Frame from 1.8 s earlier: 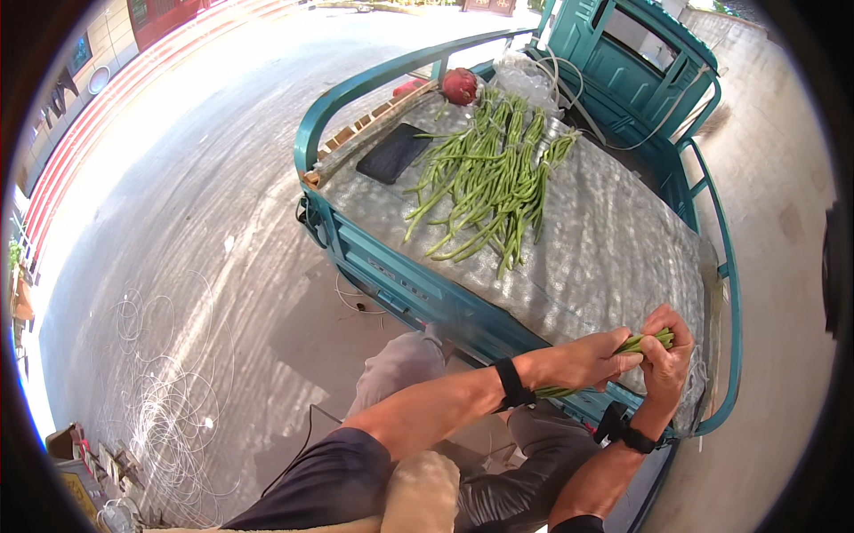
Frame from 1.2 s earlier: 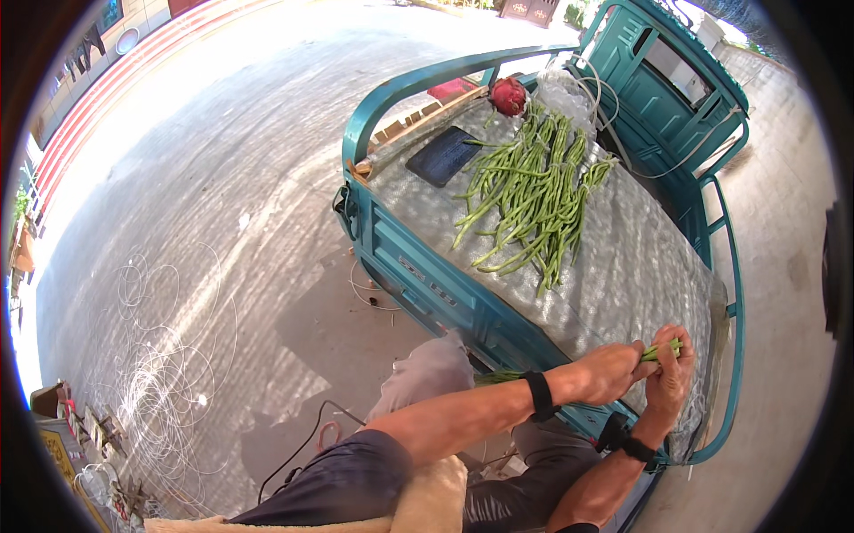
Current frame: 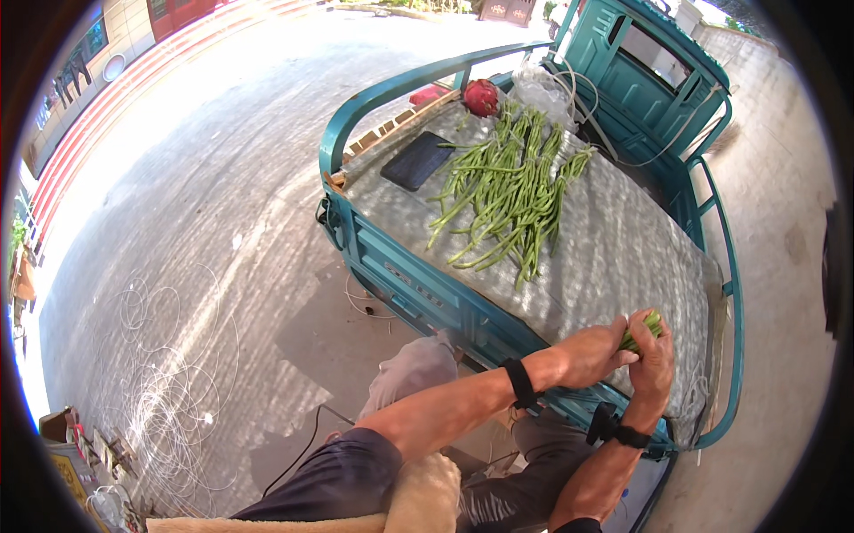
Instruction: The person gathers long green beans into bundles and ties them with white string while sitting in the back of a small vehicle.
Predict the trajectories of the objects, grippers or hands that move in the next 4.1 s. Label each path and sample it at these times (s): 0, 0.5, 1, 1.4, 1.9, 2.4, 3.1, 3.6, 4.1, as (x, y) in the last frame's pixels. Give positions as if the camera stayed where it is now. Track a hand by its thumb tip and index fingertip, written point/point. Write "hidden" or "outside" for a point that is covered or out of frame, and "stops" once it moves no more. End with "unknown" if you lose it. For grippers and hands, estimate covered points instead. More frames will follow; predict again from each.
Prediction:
bundle of long green beans: (624, 342) (619, 336) (617, 338) (613, 336) (596, 353) (605, 362) (608, 344) (603, 349) (598, 329)
left hand: (632, 355)/(617, 341) (632, 344)/(620, 344) (616, 347)/(611, 323) (613, 348)/(603, 330) (627, 356)/(617, 358) (629, 348)/(613, 371) (628, 334)/(617, 354) (626, 341)/(614, 353) (618, 312)/(609, 329)
right hand: (637, 326)/(637, 325) (644, 330)/(636, 314) (627, 311)/(630, 314) (628, 312)/(629, 317) (628, 329)/(630, 331) (636, 335)/(634, 335) (639, 331)/(637, 311) (629, 327)/(622, 316) (702, 361)/(699, 361)

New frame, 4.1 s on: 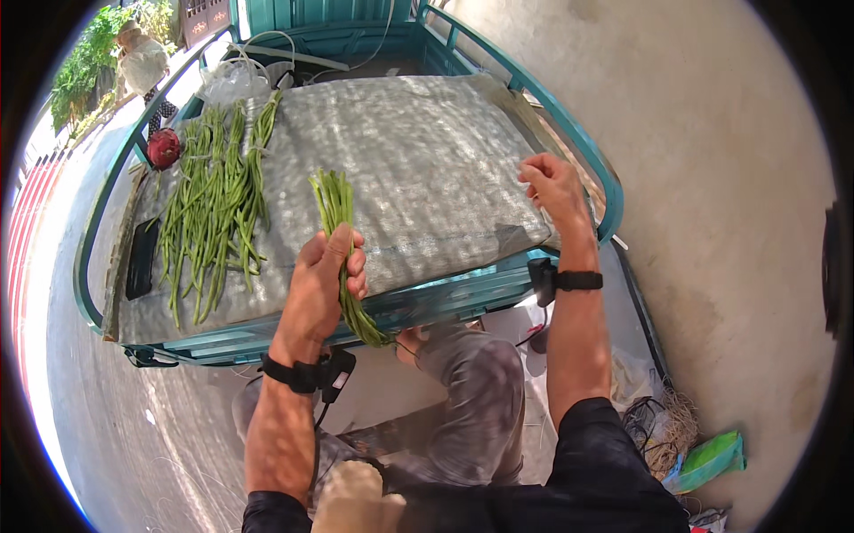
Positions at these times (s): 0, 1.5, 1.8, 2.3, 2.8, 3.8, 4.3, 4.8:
bundle of long green beans: (342, 256) (340, 257) (325, 250) (290, 250) (323, 253) (333, 256) (340, 261) (367, 308)
white string: hidden (579, 132) (512, 104) (363, 185) (344, 229) (366, 242) (366, 231) (384, 282)
left hand: (343, 225)/(358, 243) (345, 229)/(359, 248) (325, 216)/(344, 232) (285, 207)/(318, 231) (329, 222)/(359, 237) (351, 243)/(361, 261) (361, 257)/(361, 276) (387, 327)/(394, 318)
right hand: (524, 168)/(523, 171) (602, 103)/(604, 103) (535, 93)/(530, 93) (381, 171)/(380, 168) (359, 215)/(361, 208) (380, 230)/(385, 219) (393, 201)/(394, 193) (370, 240)/(373, 229)

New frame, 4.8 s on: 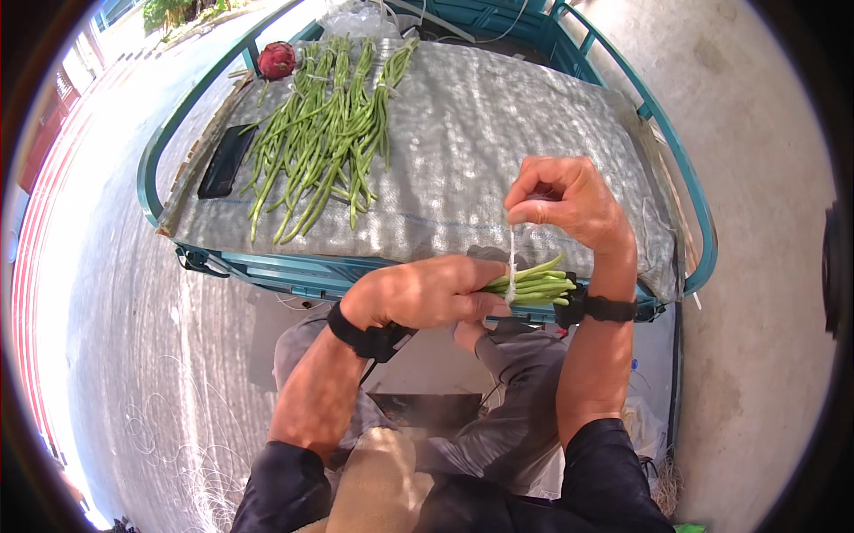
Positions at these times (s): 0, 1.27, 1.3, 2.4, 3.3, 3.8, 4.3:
bundle of long green beans: (487, 284) (449, 249) (456, 252) (439, 219) (447, 223) stops
white string: (512, 264) (493, 241) (501, 249) (466, 189) (467, 183) (463, 185) (472, 186)
left hand: (505, 310)/(507, 303) (482, 248)/(472, 230) (487, 258)/(476, 240) (462, 183)/(455, 193) (447, 176)/(458, 181) (441, 170)/(451, 180) (455, 176)/(462, 183)
right hand: (513, 218)/(519, 208) (520, 241)/(523, 235) (522, 242)/(526, 237) (499, 215)/(494, 221) (503, 187)/(498, 188) (480, 201)/(481, 194) (491, 194)/(489, 193)

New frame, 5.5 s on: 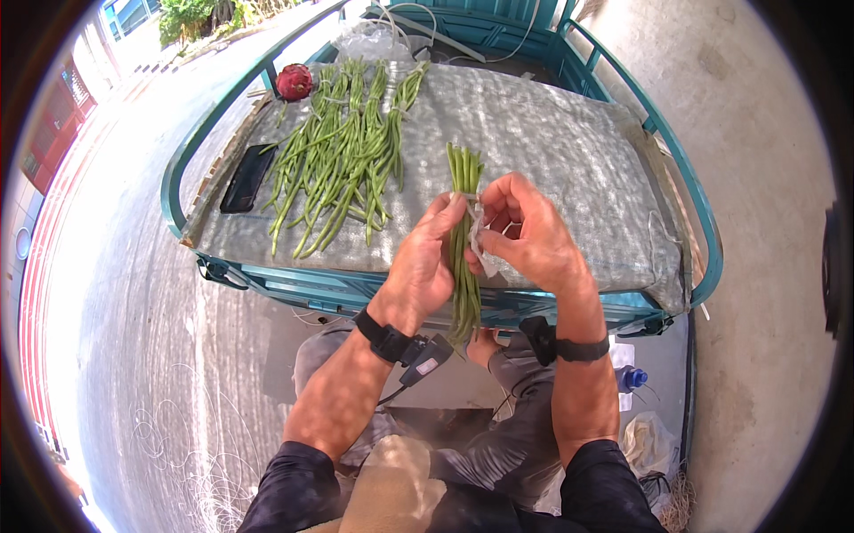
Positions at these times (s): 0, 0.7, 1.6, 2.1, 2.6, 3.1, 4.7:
bundle of long green beans: (462, 247) (471, 248) (484, 251) (478, 258) stops
white string: (476, 220) (478, 215) (498, 196) (487, 201) (489, 204) (494, 203) (483, 203)
left hand: (457, 198)/(472, 197) (466, 201)/(478, 201) (498, 196)/(487, 193) (481, 206)/(479, 189) (480, 199)/(478, 195) (479, 194)/(476, 196) (481, 191)/(478, 194)
right hand: (481, 234)/(488, 206) (492, 213)/(490, 199) (514, 185)/(514, 180) (498, 191)/(498, 184) (497, 195)/(495, 189) stops

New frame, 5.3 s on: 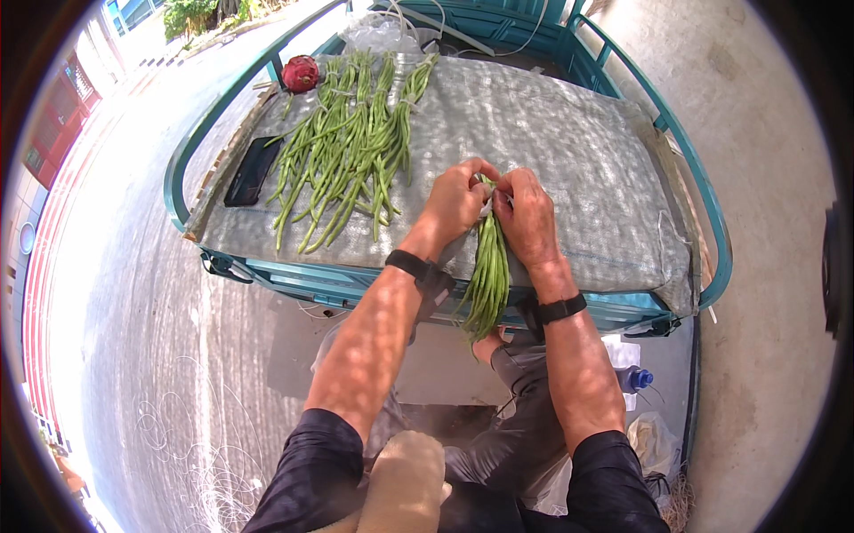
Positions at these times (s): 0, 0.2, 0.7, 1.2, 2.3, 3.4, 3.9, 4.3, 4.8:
bundle of long green beans: (490, 257) (489, 257) (489, 256) (491, 256) (489, 254) (489, 246) (498, 240) (493, 262) (520, 270)
white string: (488, 200) (489, 200) (491, 198) (490, 198) (494, 192) (502, 188) (515, 200) (514, 225) (559, 247)
left hand: (487, 186)/(493, 181) (487, 191)/(496, 184) (491, 190)/(493, 187) (491, 186)/(492, 186) (482, 185)/(481, 180) (480, 179)/(476, 179) (492, 184)/(489, 181) (452, 147)/(458, 159) (467, 159)/(472, 175)
right hand: (500, 193)/(508, 186) (503, 192)/(507, 186) (504, 188)/(508, 187) (503, 188)/(507, 184) (515, 195)/(520, 192) (529, 198)/(534, 184) (500, 218)/(489, 223) (496, 264)/(485, 240) (537, 272)/(518, 260)

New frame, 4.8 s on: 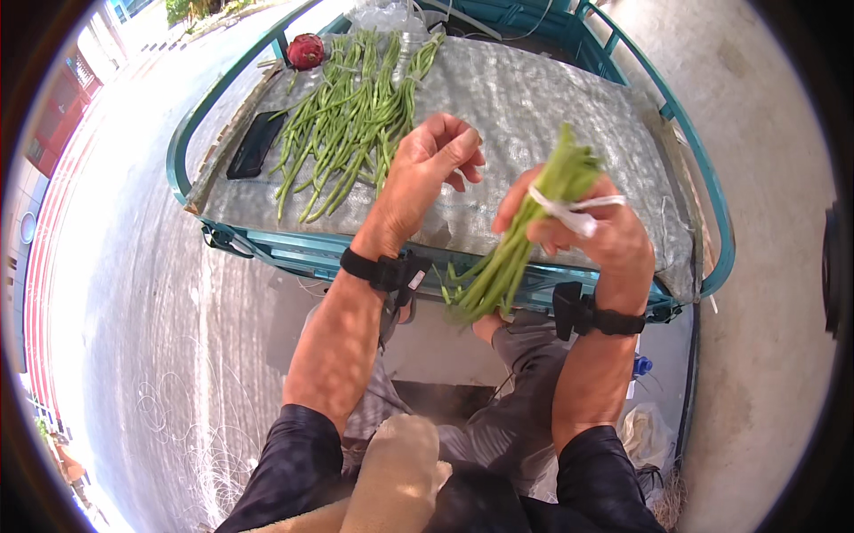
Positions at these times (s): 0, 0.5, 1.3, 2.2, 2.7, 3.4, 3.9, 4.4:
bundle of long green beans: (523, 233) (528, 216) (563, 210) (565, 206) (571, 211) (597, 210) (564, 208) (562, 210)
white string: (562, 212) (572, 199) (643, 164) (644, 132) (636, 133) (647, 182) (634, 138) (623, 140)
left hand: (471, 128)/(475, 145) (497, 153)/(519, 179) (495, 183)/(557, 233) (534, 269)/(534, 267) (531, 249)/(543, 269) (570, 299)/(578, 237) (511, 213)/(537, 262) (519, 230)/(537, 268)
right hand: (539, 235)/(520, 224) (541, 214)/(527, 202) (628, 189)/(580, 152) (634, 130)/(609, 123) (626, 134)/(603, 132) (640, 210)/(593, 174) (628, 143)/(593, 135) (617, 143)/(588, 138)

